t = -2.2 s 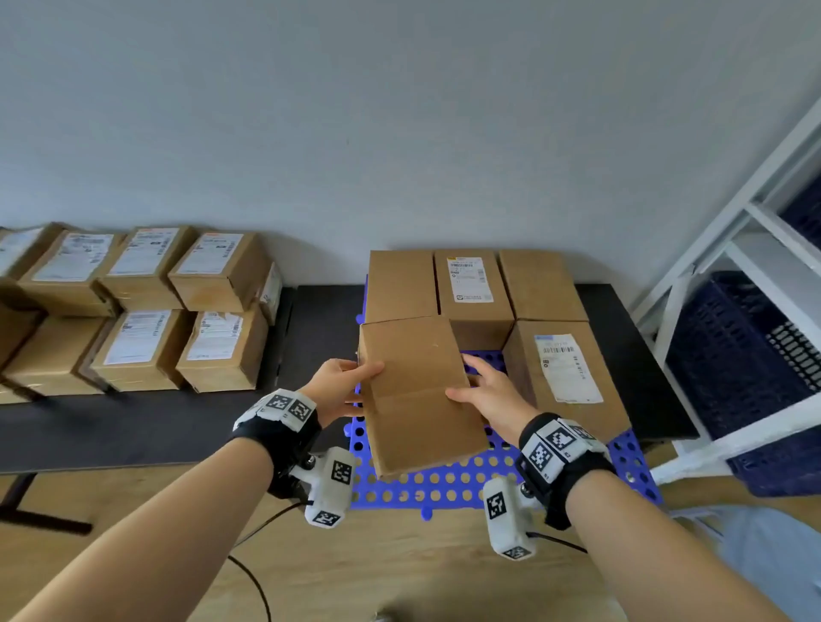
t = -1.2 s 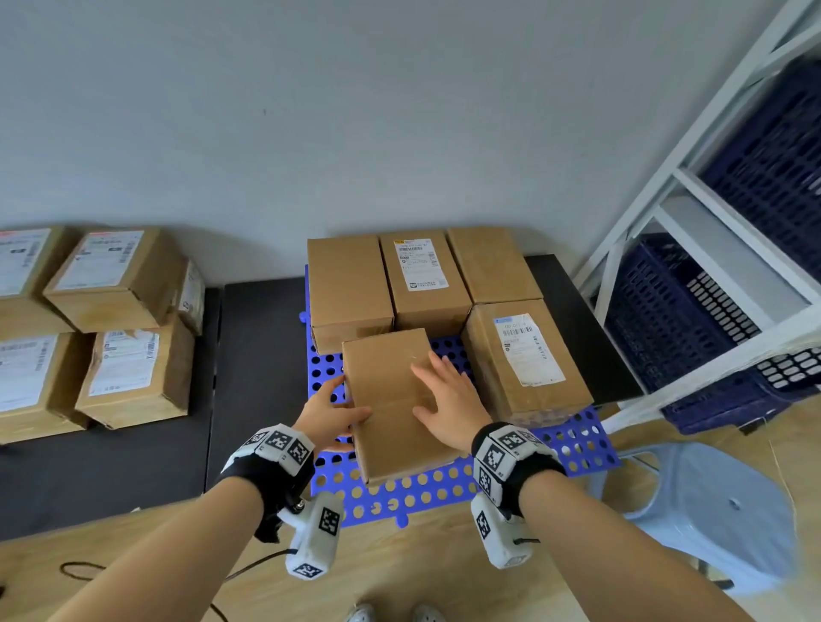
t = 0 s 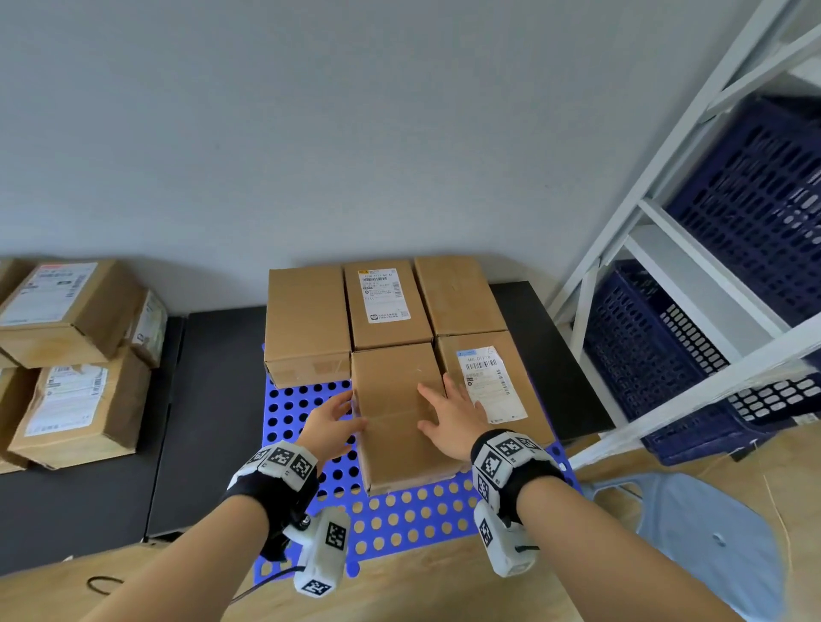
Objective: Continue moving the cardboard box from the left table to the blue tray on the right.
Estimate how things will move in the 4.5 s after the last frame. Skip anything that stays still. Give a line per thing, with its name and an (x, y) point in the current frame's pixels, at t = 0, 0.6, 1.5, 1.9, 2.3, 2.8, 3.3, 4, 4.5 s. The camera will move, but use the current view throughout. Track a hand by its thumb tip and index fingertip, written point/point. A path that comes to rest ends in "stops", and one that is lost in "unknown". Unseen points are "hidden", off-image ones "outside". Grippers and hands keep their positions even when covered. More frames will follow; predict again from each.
left hand: (366, 418)/(356, 391) (263, 455)/(254, 439) outside outside outside outside outside outside outside
right hand: (419, 420)/(419, 380) (335, 421)/(339, 396) outside outside outside outside outside outside outside/(61, 427)

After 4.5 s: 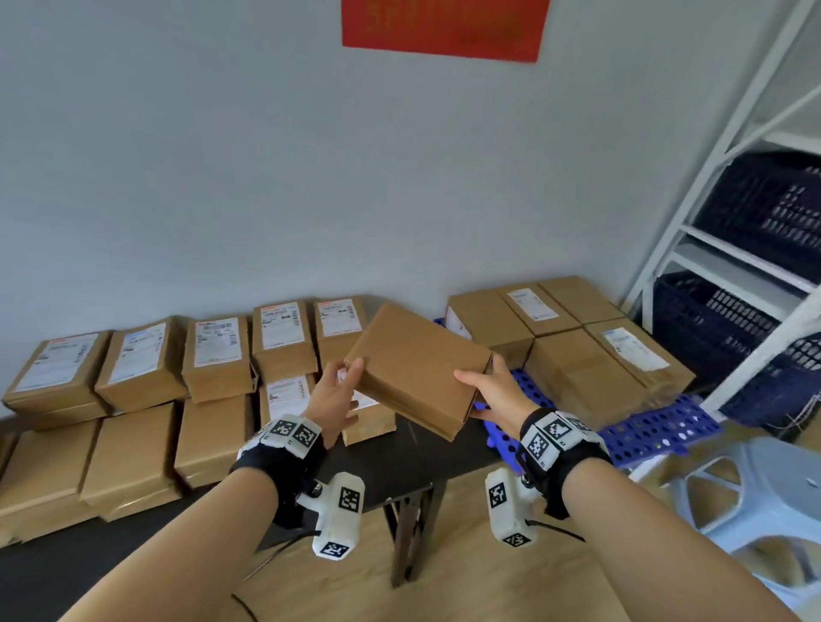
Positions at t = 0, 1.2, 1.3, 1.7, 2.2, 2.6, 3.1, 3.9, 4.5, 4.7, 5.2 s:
plain cardboard box: (417, 368) (516, 357) (519, 370) (532, 400) (531, 399) (529, 390) (530, 385) (530, 372) stops
left hand: (365, 359)/(362, 369) (520, 360)/(451, 337) (519, 369)/(453, 346) (530, 394)/(473, 382) (520, 394)/(497, 387) (512, 385)/(495, 388) (510, 377)/(494, 379) (449, 413)/(435, 409) (355, 431)/(344, 420) (343, 415)/(335, 403) (328, 354)/(322, 348)
right hand: (457, 374)/(470, 357) (565, 359)/(571, 347) (561, 361)/(563, 338) (551, 397)/(539, 368) (547, 406)/(531, 377) (544, 402)/(528, 370) (542, 395)/(528, 365) (500, 384)/(489, 366) (433, 400)/(436, 382) (415, 391)/(421, 373) (377, 335)/(381, 328)

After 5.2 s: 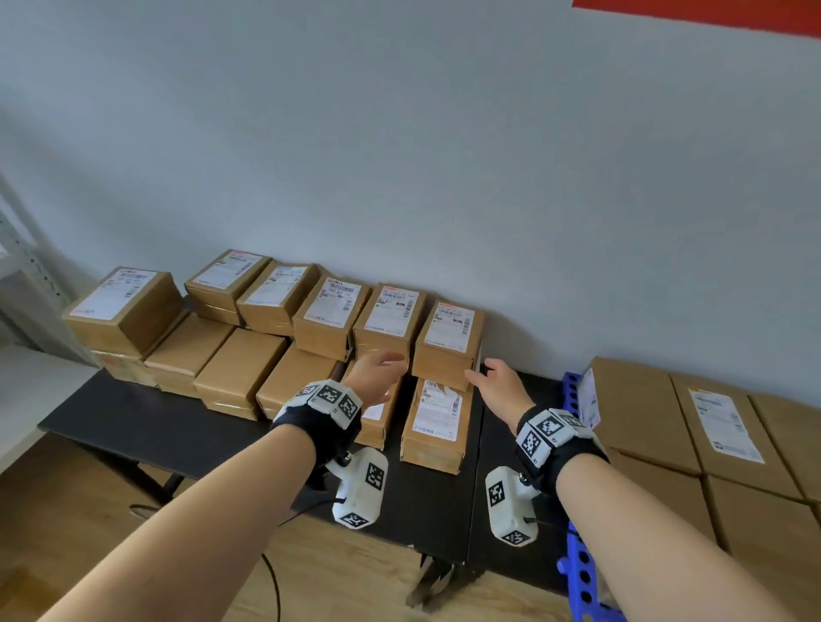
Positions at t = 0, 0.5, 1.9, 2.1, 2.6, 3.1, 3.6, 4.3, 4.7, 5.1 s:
small cardboard box with red-marked label: (449, 341) (450, 339) (498, 364) (533, 394) (695, 439) outside stops
left hand: (405, 367)/(406, 356) (417, 333)/(416, 325) (467, 371)/(465, 352) (501, 401)/(498, 386) (659, 462)/(647, 426) outside outside outside outside (818, 474)/(767, 443)
right hand: (469, 371)/(481, 363) (461, 342)/(470, 339) (501, 392)/(523, 357) (542, 429)/(567, 388) (715, 492)/(742, 449) outside outside outside outside outside

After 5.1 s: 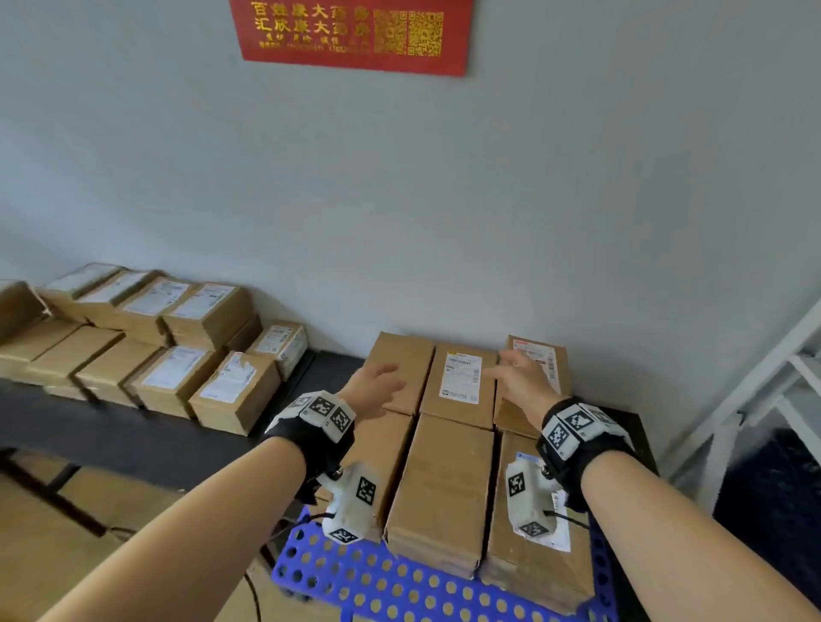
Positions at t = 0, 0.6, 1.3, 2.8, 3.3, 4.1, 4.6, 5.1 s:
small cardboard box with red-marked label: (209, 314) (209, 314) (209, 314) (219, 318) (215, 314) (261, 358) (386, 365) (437, 375)
left hand: (403, 381)/(399, 367) (186, 372)/(192, 364) (98, 315)/(111, 312) (182, 316)/(191, 309) (173, 315)/(180, 304) (200, 366)/(219, 343) (345, 374)/(351, 347) (417, 388)/(409, 356)
right hand: (481, 370)/(495, 352) (290, 371)/(309, 354) (183, 323)/(220, 314) (198, 319)/(234, 303) (191, 321)/(222, 298) (215, 383)/(282, 343) (370, 386)/(410, 351) (439, 389)/(463, 360)

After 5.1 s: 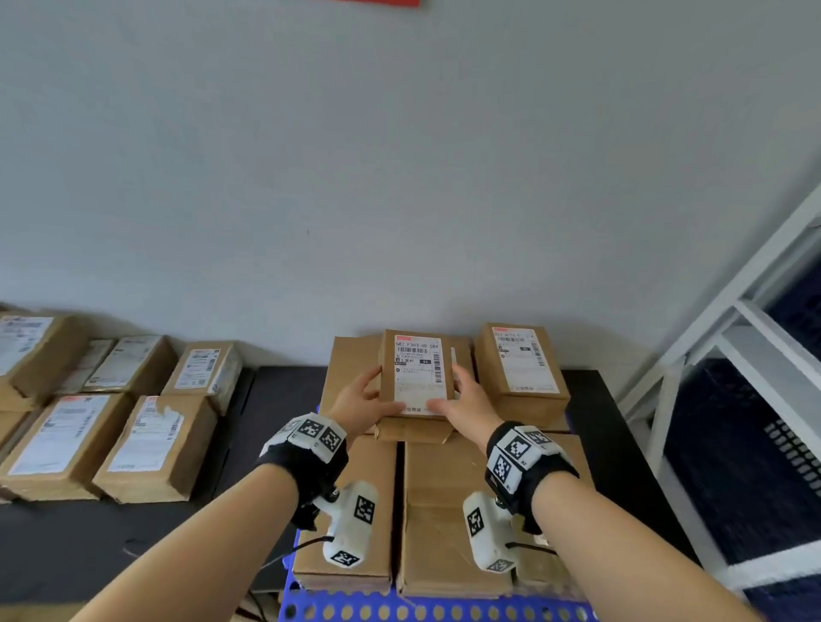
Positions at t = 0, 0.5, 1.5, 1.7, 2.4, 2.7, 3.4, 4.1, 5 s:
small cardboard box with red-marked label: (417, 382) (436, 374) (452, 367) stops
small cardboard box with white shipping label: (32, 357) (32, 357) (32, 357) (32, 357) (32, 357) (32, 357) (32, 357) (35, 356) (97, 387)
left hand: (404, 408)/(383, 368) (424, 391)/(403, 355) (415, 367)/(399, 344) (355, 369)/(350, 346) outside outside outside outside (3, 429)/(36, 397)
right hand: (430, 404)/(447, 363) (458, 375)/(461, 341) (457, 363)/(461, 337) (403, 362)/(410, 336) (97, 431)/(123, 415) (21, 447)/(67, 422) (4, 375)/(60, 351) (11, 384)/(37, 358) (65, 441)/(97, 396)

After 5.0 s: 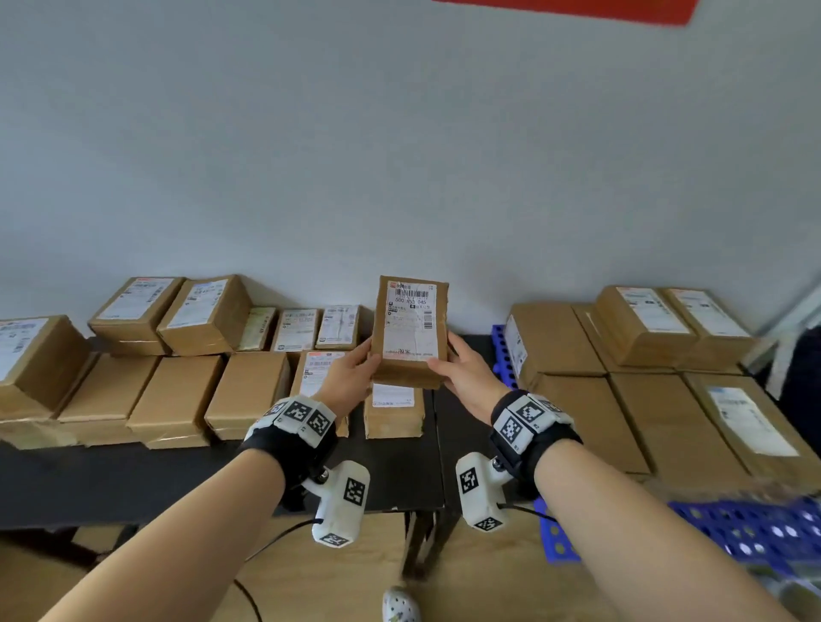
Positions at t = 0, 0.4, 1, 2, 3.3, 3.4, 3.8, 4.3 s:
small cardboard box with white shipping label: (410, 328) (520, 337) (581, 327) (589, 320) (600, 310) (600, 310) hidden hidden
left hand: (378, 353)/(375, 334) (491, 359)/(491, 334) (563, 345)/(556, 331) (573, 338)/(554, 325) (467, 311)/(455, 311) (432, 315)/(422, 316) (255, 342)/(254, 341) (139, 352)/(143, 351)
right hand: (426, 362)/(427, 332) (541, 366)/(542, 335) (614, 343)/(607, 322) (616, 337)/(614, 308) (523, 300)/(520, 284) (491, 303)/(490, 288) (351, 328)/(361, 315) (239, 331)/(257, 316)

